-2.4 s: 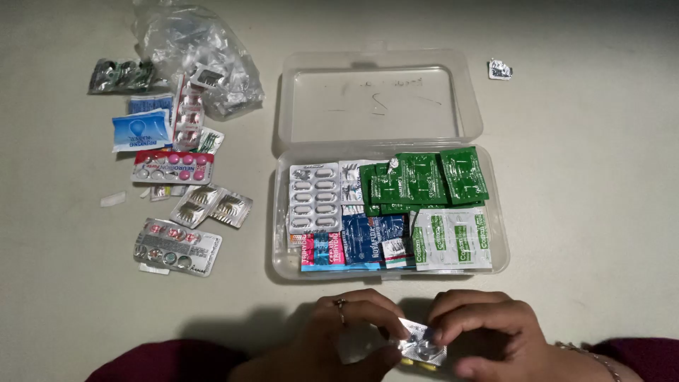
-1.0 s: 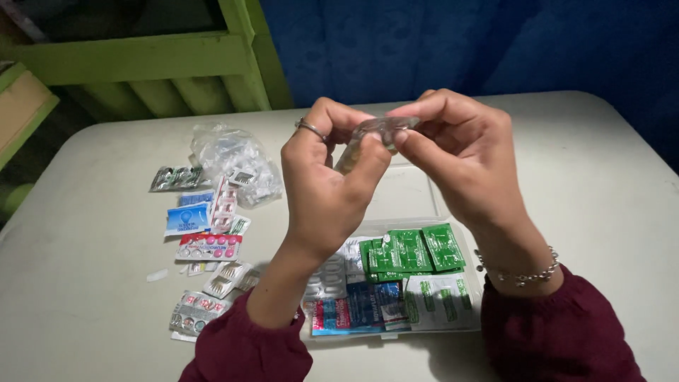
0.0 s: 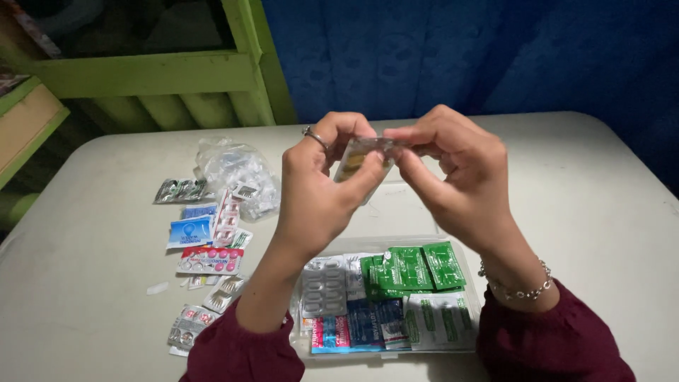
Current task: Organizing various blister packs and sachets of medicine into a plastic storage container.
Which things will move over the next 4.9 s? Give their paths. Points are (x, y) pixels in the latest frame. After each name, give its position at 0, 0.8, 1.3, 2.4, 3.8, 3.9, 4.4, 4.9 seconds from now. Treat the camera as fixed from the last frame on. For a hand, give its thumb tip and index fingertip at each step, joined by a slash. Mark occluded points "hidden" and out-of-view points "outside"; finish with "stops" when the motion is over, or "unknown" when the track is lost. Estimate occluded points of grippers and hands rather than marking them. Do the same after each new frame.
blister pack of yellow oval tablets: (364, 162) (385, 135) (387, 150) (370, 160) (350, 157) (352, 157) (347, 157) (353, 176)
left hand: (383, 156)/(371, 142) (369, 153)/(369, 129) (377, 165)/(373, 141) (344, 134)/(343, 122) (359, 145)/(355, 139) (358, 150)/(354, 143) (368, 151)/(355, 128) (348, 159)/(348, 153)
right hand: (398, 151)/(389, 135) (428, 122)/(418, 95) (396, 161)/(395, 130) (415, 139)/(406, 127) (374, 162)/(362, 140) (372, 167)/(362, 144) (372, 164)/(364, 143) (363, 182)/(356, 161)

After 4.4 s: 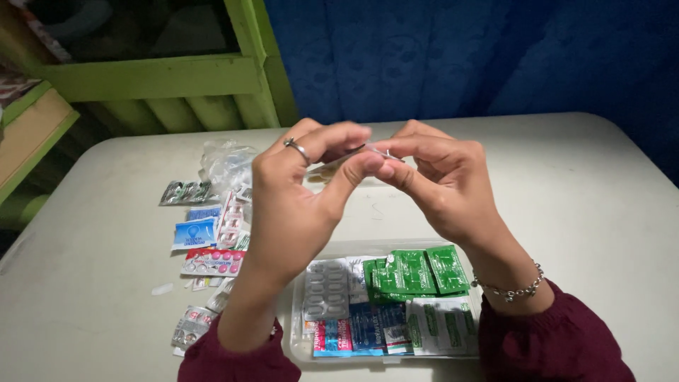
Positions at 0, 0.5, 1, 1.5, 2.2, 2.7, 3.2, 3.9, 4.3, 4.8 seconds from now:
blister pack of yellow oval tablets: (355, 163) (361, 181) (352, 207) (362, 191) (337, 314) (321, 341) (317, 340) (300, 347) (302, 344) (304, 341)
left hand: (376, 157)/(364, 135) (357, 165)/(357, 159) (354, 168)/(355, 163) (343, 175)/(330, 171) (342, 235)/(315, 172) (350, 241)/(322, 178) (354, 247)/(327, 182) (320, 237)/(288, 200) (286, 249)/(270, 230) (201, 282)/(222, 245)
right hand: (380, 171)/(372, 149) (371, 188)/(364, 167) (373, 185)/(365, 154) (374, 194)/(367, 162) (329, 298)/(325, 301) (315, 325)/(308, 324) (301, 321)/(298, 306) (272, 308)/(280, 315) (250, 313)/(229, 291) (307, 349)/(305, 327)

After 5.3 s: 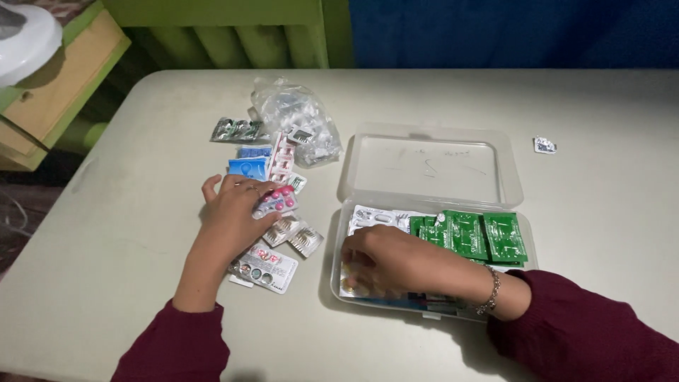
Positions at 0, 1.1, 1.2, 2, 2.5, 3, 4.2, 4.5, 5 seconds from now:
red-edged blister pack of pink tablets: (274, 202) (364, 218) (367, 222) (362, 238) (360, 239) (361, 241) (362, 241) (360, 242) (355, 245)
orange-striped blister pack of round tablets: (265, 267) (265, 267) (265, 267) (265, 267) (265, 267) (265, 267) (300, 226) (340, 230) (355, 191)
left hand: (278, 219)/(279, 187) (355, 241)/(345, 204) (349, 238)/(343, 204) (353, 280)/(350, 227) (353, 283)/(348, 209) (354, 295)/(349, 214) (288, 245)/(291, 230) (311, 247)/(326, 239) (340, 259)/(329, 210)
right hand: (349, 272)/(353, 269) (383, 196)/(370, 181) (392, 204)/(371, 183) (361, 236)/(360, 209) (365, 248)/(353, 218) (362, 279)/(349, 212) (350, 196)/(356, 218) (347, 210)/(333, 208) (365, 189)/(356, 165)

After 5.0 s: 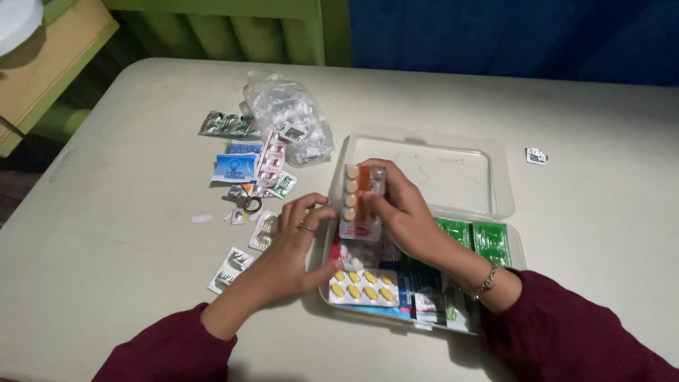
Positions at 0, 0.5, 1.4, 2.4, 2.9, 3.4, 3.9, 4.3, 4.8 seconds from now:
red-edged blister pack of pink tablets: (355, 253) (354, 243) (347, 222) stops
orange-striped blister pack of round tablets: (362, 203) (395, 210) (387, 231) (384, 226) (376, 215) stops
light blue and white sachet: (234, 168) (234, 168) (234, 168) (234, 168) (234, 168) (234, 168) (234, 168) (234, 168) (221, 144)
left hand: (339, 267)/(330, 216) (347, 284)/(350, 244) (350, 284)/(356, 245) (352, 286)/(359, 242) (352, 286)/(353, 238) (349, 288)/(356, 235) (352, 278)/(345, 222) (255, 174)/(247, 148) (244, 155)/(222, 132)
right hand: (366, 196)/(358, 171) (410, 198)/(390, 185) (404, 223)/(399, 207) (402, 228)/(398, 221) (468, 242)/(463, 218) (480, 264)/(464, 218) (495, 253)/(478, 222) (467, 261)/(481, 217) (452, 273)/(463, 223)

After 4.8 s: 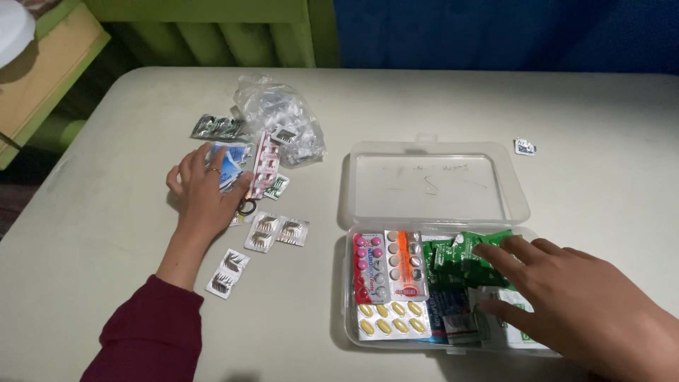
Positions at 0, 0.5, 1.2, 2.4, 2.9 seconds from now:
long silver blister pack of reddish tablets: (265, 166) (265, 172) (390, 284) (408, 321) (436, 334)
left hand: (251, 178)/(226, 153) (231, 182)/(234, 173) (341, 300)/(341, 286) (374, 323)/(373, 300) (402, 359)/(405, 316)
right hand: (484, 304)/(489, 246) (489, 304)/(493, 245) (440, 317)/(427, 302) (447, 280)/(433, 267) (444, 287)/(434, 276)

